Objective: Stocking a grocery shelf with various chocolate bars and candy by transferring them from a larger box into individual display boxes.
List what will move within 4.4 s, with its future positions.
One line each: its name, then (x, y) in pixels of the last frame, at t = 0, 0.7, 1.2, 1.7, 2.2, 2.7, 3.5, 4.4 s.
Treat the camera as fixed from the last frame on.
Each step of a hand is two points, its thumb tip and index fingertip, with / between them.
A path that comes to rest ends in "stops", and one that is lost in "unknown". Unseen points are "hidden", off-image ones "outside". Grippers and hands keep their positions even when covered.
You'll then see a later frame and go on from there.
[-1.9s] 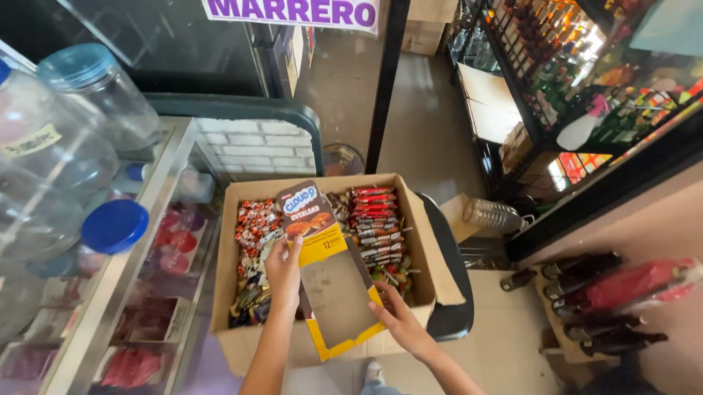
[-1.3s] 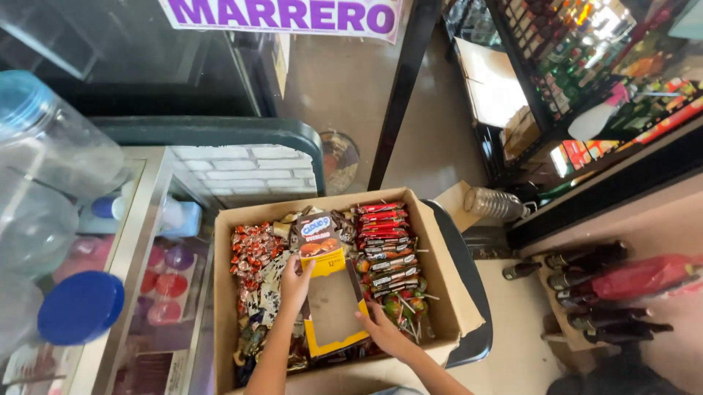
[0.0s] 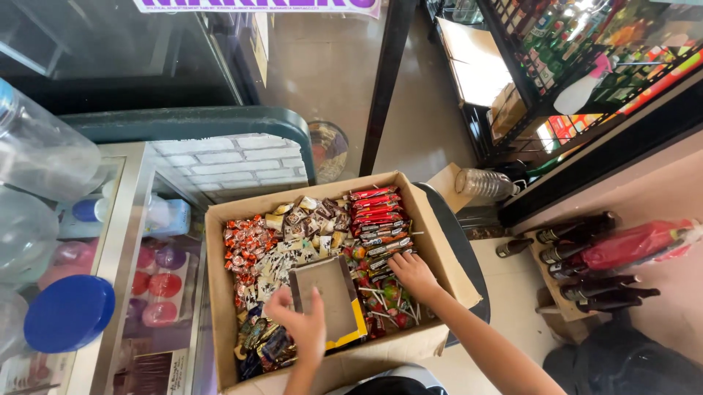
brown and yellow chocolate bar bunch: (387, 263) (385, 274) (340, 283) (309, 278) (280, 295) (277, 290) (291, 299) (326, 269)
brown and yellow chocolate bar bunch: hidden (392, 238) (392, 238) (373, 256) (321, 267) (326, 251) (317, 254) hidden
left hand: (315, 291)/(286, 289) (372, 287)/(360, 280) (332, 300)/(323, 298) (308, 289)/(305, 286) (297, 301)/(294, 299) (301, 297)/(298, 296) (318, 305)/(303, 294) (324, 278)/(322, 268)
right hand: (401, 274)/(392, 261) (397, 252)/(391, 249) (413, 267)/(396, 250) (392, 262)/(385, 243) (336, 272)/(333, 265) (335, 269)/(329, 261) (337, 266)/(329, 254) (359, 283)/(366, 269)

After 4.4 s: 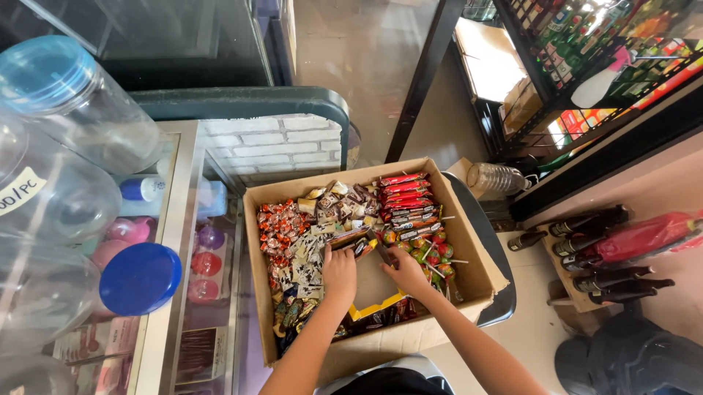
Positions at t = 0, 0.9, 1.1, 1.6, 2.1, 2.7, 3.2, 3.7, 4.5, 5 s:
yellow and brown Cloud 9 display box: (370, 276) (372, 273) (370, 272) (364, 269) (366, 250) stops
brown and yellow chocolate bar bunch: (356, 246) (362, 241) (361, 240) hidden hidden (354, 228) (354, 228) (354, 228) hidden hidden
brown and yellow Cloud 9 bar: hidden hidden hidden (415, 224) (415, 224) (407, 226) (434, 236) (439, 241) (407, 234) (422, 249)
brown and yellow chocolate bar bunch: hidden hidden hidden (411, 209) (411, 209) (411, 209) (394, 206) (417, 191) (370, 253) (372, 255)
left hand: (346, 260)/(344, 251) (347, 252)/(352, 241) (348, 250)/(352, 244) (343, 256)/(354, 243) (343, 256)/(347, 244) (395, 236)/(395, 233) (381, 223)/(387, 209) (412, 205)/(404, 192) (371, 275)/(358, 260) (356, 255)/(361, 240)
right hand: (381, 266)/(387, 253) (384, 267)/(390, 252) (385, 266)/(389, 252) (377, 267)/(381, 256) (378, 260)/(381, 257) (413, 234)/(409, 221) (439, 239)/(433, 243) (444, 241)/(436, 243) (412, 233)/(407, 233) (430, 248)/(424, 245)

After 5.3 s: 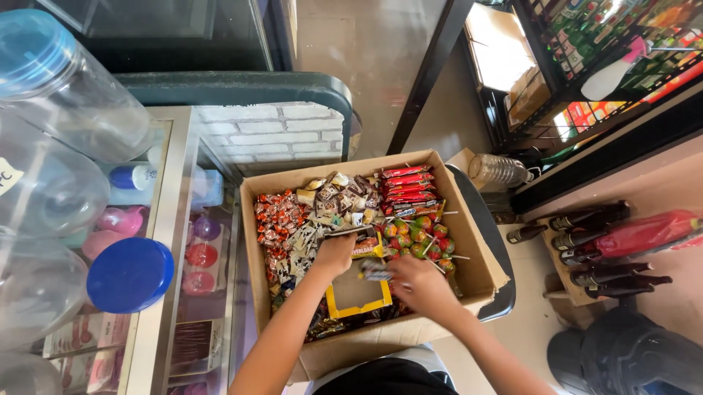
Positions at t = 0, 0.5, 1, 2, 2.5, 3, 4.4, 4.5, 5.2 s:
yellow and brown Cloud 9 display box: (358, 279) (358, 279) (358, 279) (358, 279) (358, 279) (358, 279) (366, 261) (367, 257) (358, 239)
brown and yellow Cloud 9 bar: (378, 272) (366, 261) (347, 258) hidden hidden hidden hidden hidden hidden
brown and yellow chocolate bar bunch: (362, 247) (363, 241) (304, 246) (324, 251) (343, 250) (347, 254) (361, 246) (364, 242) (358, 228)
brown chocolate bar bunch: (415, 210) (415, 210) (415, 210) (415, 210) (415, 210) (415, 210) (415, 210) (415, 210) (404, 192)
left hand: (342, 252)/(348, 242) (344, 248)/(351, 239) (324, 242)/(315, 244) (337, 259)/(319, 255) (343, 255)/(334, 247) (345, 264)/(351, 254) (352, 256)/(352, 247) (360, 252)/(359, 245) (399, 224)/(402, 219)
right hand: (399, 281)/(391, 263) (358, 285)/(352, 275) (357, 266)/(348, 256) (350, 253)/(349, 242) (353, 253)/(350, 238) (357, 251)/(350, 236) (375, 257)/(378, 235) (380, 250)/(382, 233) (414, 203)/(409, 188)

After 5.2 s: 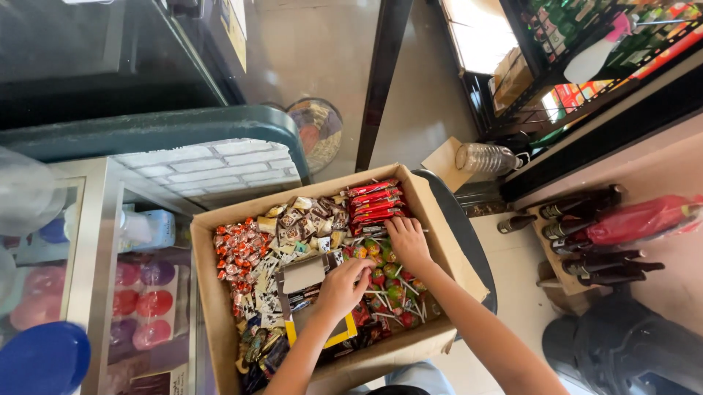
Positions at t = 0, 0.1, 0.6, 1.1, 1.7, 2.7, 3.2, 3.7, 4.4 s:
yellow and brown Cloud 9 display box: (313, 304) (313, 304) (313, 304) (314, 322) (314, 317) (314, 317) (314, 317) (323, 310) (332, 301)
brown chocolate bar bunch: (379, 228) (378, 230) (381, 241) (314, 315) (313, 311) hidden hidden (329, 299) (329, 299)
left hand: (370, 271)/(372, 266) (368, 272)/(370, 265) (311, 308)/(316, 298) (302, 335)/(276, 306) (299, 337)/(295, 305) (321, 310)/(317, 280) (322, 311)/(320, 277) (314, 316)/(281, 274) (321, 308)/(305, 293)
right hand: (393, 236)/(387, 220) (394, 237)/(387, 220) (391, 250)/(393, 238) (333, 327)/(327, 315) (327, 319)/(318, 306) (326, 311)/(313, 285) (327, 305)/(319, 276) (342, 314)/(348, 263) (347, 297)/(354, 269)

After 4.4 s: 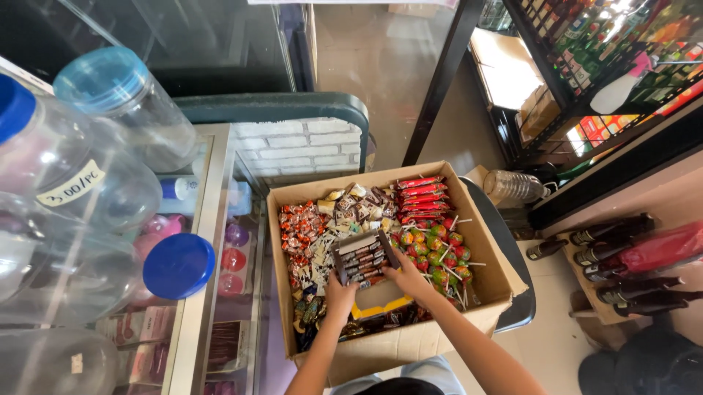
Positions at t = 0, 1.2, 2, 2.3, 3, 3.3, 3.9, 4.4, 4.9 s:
yellow and brown Cloud 9 display box: (369, 274) outside outside hidden hidden hidden hidden hidden hidden
left hand: (358, 284)/(342, 272) outside outside unknown
right hand: (384, 271)/(389, 248) outside/(358, 351) outside outside unknown

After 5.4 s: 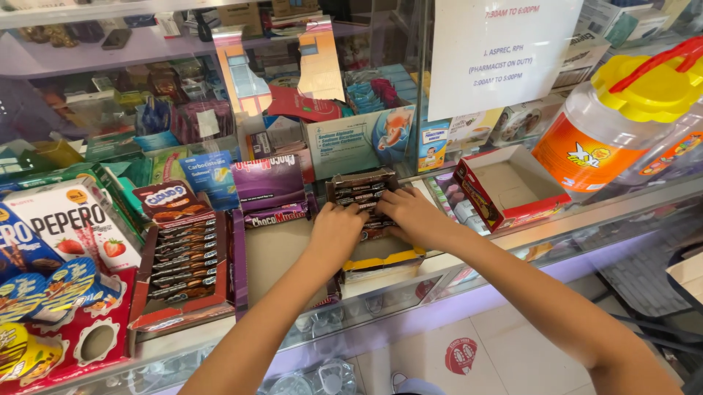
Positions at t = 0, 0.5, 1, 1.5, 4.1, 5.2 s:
red cardboard display box: (512, 187) (512, 187) (512, 187) (566, 246) outside outside
left hand: (357, 232)/(361, 222) (359, 234)/(361, 206) (422, 281)/(422, 260) (516, 311)/(504, 270) unknown
right hand: (391, 229)/(379, 209) (386, 229)/(374, 210) (512, 219)/(498, 190) (582, 302)/(577, 285) outside outside

